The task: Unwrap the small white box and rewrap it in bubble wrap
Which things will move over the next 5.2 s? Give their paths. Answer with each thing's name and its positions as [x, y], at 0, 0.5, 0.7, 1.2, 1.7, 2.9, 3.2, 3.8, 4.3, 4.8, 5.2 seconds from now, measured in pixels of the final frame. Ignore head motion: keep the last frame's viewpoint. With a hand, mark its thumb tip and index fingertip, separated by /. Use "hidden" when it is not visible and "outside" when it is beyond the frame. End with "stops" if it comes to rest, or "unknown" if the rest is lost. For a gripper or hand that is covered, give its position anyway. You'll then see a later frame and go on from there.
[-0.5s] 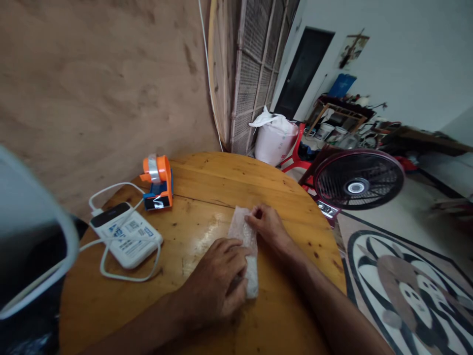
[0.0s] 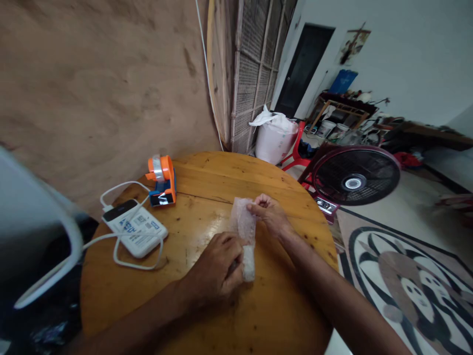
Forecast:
bubble wrap sheet: [244, 229] [243, 249] [243, 259] [243, 263] [244, 258] [240, 271] [241, 265] [241, 224] [246, 227] [244, 229] [245, 233]
small white box: [248, 262] [246, 269] [245, 271] [246, 274] hidden [241, 274] [241, 269] [240, 232] [245, 235] [244, 234] [245, 240]
left hand: [238, 266]/[241, 265] [235, 270]/[237, 267] [235, 270]/[238, 266] [237, 267]/[240, 261] [240, 269]/[239, 274] [235, 275]/[243, 246] [237, 277]/[246, 249] [241, 219]/[242, 223] [249, 236]/[252, 222] [247, 234]/[249, 221] [250, 240]/[252, 223]
right hand: [247, 205]/[257, 208] [252, 244]/[264, 244] [250, 265]/[264, 264] [251, 273]/[261, 269] [250, 266]/[261, 263] [249, 298]/[253, 302] [253, 280]/[261, 276] [246, 238]/[250, 206] [253, 228]/[254, 204] [253, 225]/[257, 204] [259, 221]/[262, 203]

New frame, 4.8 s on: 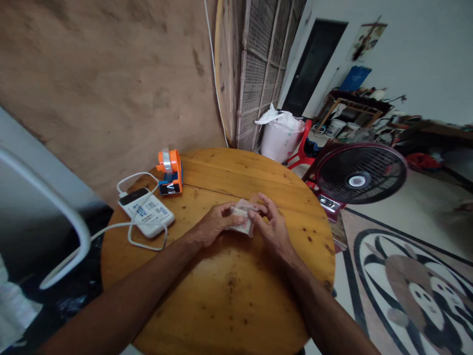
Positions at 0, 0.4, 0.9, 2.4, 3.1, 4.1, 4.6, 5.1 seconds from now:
bubble wrap sheet: [243, 216] [244, 220] [245, 223] [233, 218] [234, 211] [239, 220] [243, 222] [243, 226]
small white box: [242, 221] [243, 226] [245, 227] [233, 221] [235, 213] [242, 219] [246, 222] [246, 224]
left hand: [245, 220]/[249, 209] [248, 225]/[251, 211] [248, 228]/[250, 213] [242, 219]/[241, 209] [236, 210]/[238, 202] [233, 213]/[234, 193] [237, 227]/[241, 198] [239, 229]/[243, 202]
right hand: [251, 212]/[256, 194] [257, 209]/[261, 193] [258, 211]/[261, 199] [247, 223]/[235, 213] [251, 222]/[243, 203] [243, 233]/[249, 200] [247, 234]/[249, 201] [258, 220]/[254, 199]

